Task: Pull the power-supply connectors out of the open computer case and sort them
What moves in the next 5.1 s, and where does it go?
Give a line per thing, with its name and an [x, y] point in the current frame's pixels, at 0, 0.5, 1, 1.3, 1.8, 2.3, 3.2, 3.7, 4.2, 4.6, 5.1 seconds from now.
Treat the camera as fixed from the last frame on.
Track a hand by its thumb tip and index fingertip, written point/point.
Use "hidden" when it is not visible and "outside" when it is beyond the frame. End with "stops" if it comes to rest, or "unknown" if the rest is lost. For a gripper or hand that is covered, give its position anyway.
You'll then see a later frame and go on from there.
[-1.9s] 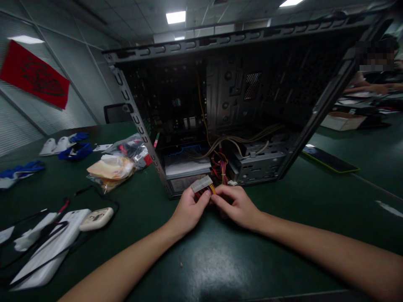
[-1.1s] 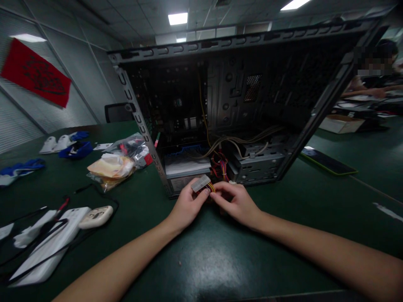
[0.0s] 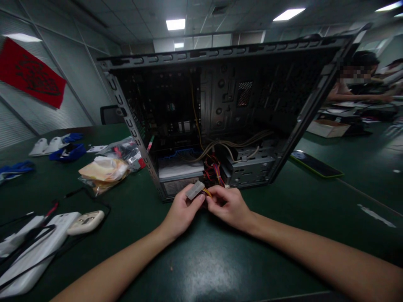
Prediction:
wide white power connector with multicolored wire bundle: [195, 190] [194, 188] [194, 189] [192, 191] [194, 189] [195, 191] [197, 221] [200, 231] [200, 203] [201, 194] [215, 198]
left hand: [206, 194]/[205, 195] [205, 194]/[203, 193] [206, 196]/[203, 195] [206, 195]/[203, 198] [205, 195]/[203, 195] [206, 196]/[204, 197] [212, 239]/[218, 193] [218, 249]/[223, 198] [216, 215]/[214, 191] [216, 202]/[216, 194] [207, 196]/[213, 201]
right hand: [207, 200]/[205, 199] [204, 197]/[206, 199] [205, 198]/[206, 202] [207, 199]/[205, 201] [210, 198]/[208, 200] [212, 201]/[210, 205] [212, 230]/[200, 227] [208, 235]/[199, 231] [205, 229]/[200, 229] [202, 224]/[205, 223] [205, 209]/[205, 217]

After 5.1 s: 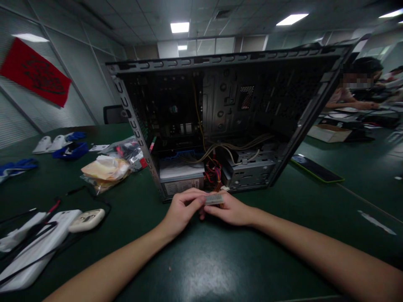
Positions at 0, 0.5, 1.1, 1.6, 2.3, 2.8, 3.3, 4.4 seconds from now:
wide white power connector with multicolored wire bundle: [214, 200] [221, 218] [223, 225] [213, 203] [203, 220] [204, 233] [201, 202] [163, 139]
left hand: [207, 198]/[212, 203] [214, 220]/[222, 213] [215, 226]/[225, 222] [205, 201]/[209, 203] [192, 217]/[209, 222] [192, 228]/[210, 230] [199, 202]/[207, 203] [196, 191]/[211, 208]
right hand: [204, 210]/[204, 219] [209, 231]/[206, 222] [206, 238]/[199, 216] [203, 221]/[204, 215] [211, 232]/[205, 234] [214, 241]/[205, 238] [205, 213]/[207, 209] [168, 144]/[173, 146]

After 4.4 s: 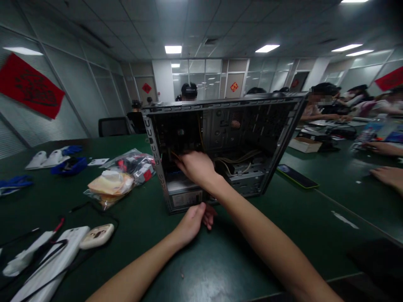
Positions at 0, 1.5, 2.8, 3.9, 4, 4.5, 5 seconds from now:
wide white power connector with multicolored wire bundle: [173, 155] [176, 150] hidden [204, 193] [202, 188] [199, 186] [194, 187]
left hand: [203, 200]/[215, 215] [217, 213]/[217, 225] unknown
right hand: [177, 160]/[180, 160] [179, 152]/[181, 154] [206, 244]/[202, 243] [203, 229]/[201, 235] stops

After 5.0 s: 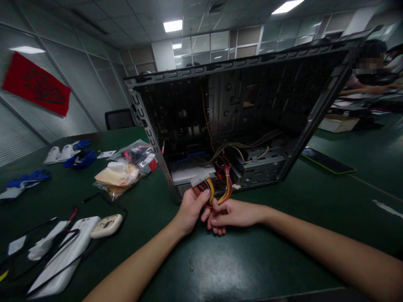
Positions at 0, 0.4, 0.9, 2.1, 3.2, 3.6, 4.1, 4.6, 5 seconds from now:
wide white power connector with multicolored wire bundle: [200, 178] [202, 181] [204, 182] [204, 183] [209, 188] [213, 194] [206, 180] [205, 186] [202, 194]
left hand: [211, 191]/[214, 205] [213, 194]/[217, 210] [215, 195]/[218, 208] [216, 195]/[223, 208] [222, 201]/[226, 211] [225, 204]/[227, 212] [213, 193]/[216, 209] [212, 196]/[217, 212] [212, 201]/[217, 213]

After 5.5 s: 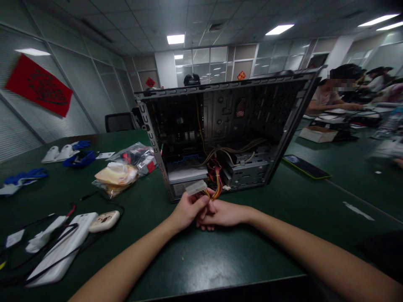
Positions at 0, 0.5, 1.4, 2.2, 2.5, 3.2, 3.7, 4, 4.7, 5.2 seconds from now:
wide white power connector with multicolored wire bundle: [196, 188] [194, 184] [194, 185] [189, 184] [184, 186] [174, 190] [174, 192] stops
small white power connector with thin wires: [227, 188] [227, 188] [227, 188] [227, 188] [227, 188] [226, 188] [226, 186] [228, 186] [236, 185] [236, 215]
left hand: [209, 197]/[212, 197] [207, 194]/[212, 203] [206, 196]/[211, 200] [201, 190]/[209, 195] [196, 191]/[215, 194] [206, 192]/[214, 190] [206, 192]/[214, 194] [206, 191]/[214, 192] [220, 210]/[220, 196] [217, 204]/[217, 203]
right hand: [199, 224]/[199, 229] [198, 225]/[198, 228] [198, 224]/[199, 230] [198, 225]/[198, 231] [198, 224]/[198, 231] [224, 196]/[221, 194] [231, 188]/[230, 190] [220, 183]/[219, 183] [221, 181]/[221, 187] [225, 189]/[227, 197]

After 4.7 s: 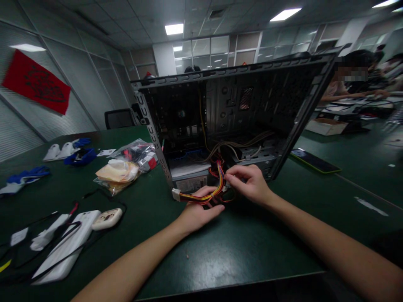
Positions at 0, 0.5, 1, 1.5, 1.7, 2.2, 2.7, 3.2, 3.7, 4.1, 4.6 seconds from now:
wide white power connector with multicolored wire bundle: [176, 195] [175, 192] [175, 193] [175, 192] [175, 191] [174, 190] [174, 189] [172, 182] [170, 179] [170, 181] [178, 189]
small white power connector with thin wires: [242, 181] [243, 213] [246, 209] [237, 211] [237, 210] [235, 209] hidden hidden hidden hidden hidden
left hand: [225, 207]/[224, 192] [222, 201]/[222, 200] [220, 206]/[225, 197] [223, 206]/[222, 196] [221, 204]/[221, 191] [219, 202]/[221, 195] [221, 204]/[220, 195] [215, 197]/[214, 188] [217, 196]/[213, 185] [218, 201]/[214, 181] [202, 191]/[213, 188]
right hand: [225, 177]/[226, 183] [230, 185]/[232, 193] [222, 194]/[235, 198] [220, 197]/[230, 201] [220, 198]/[228, 199] [219, 196]/[225, 200] [219, 209]/[229, 206] [222, 200]/[233, 206] [225, 186]/[237, 195] [225, 183]/[226, 188] [228, 184]/[229, 188]

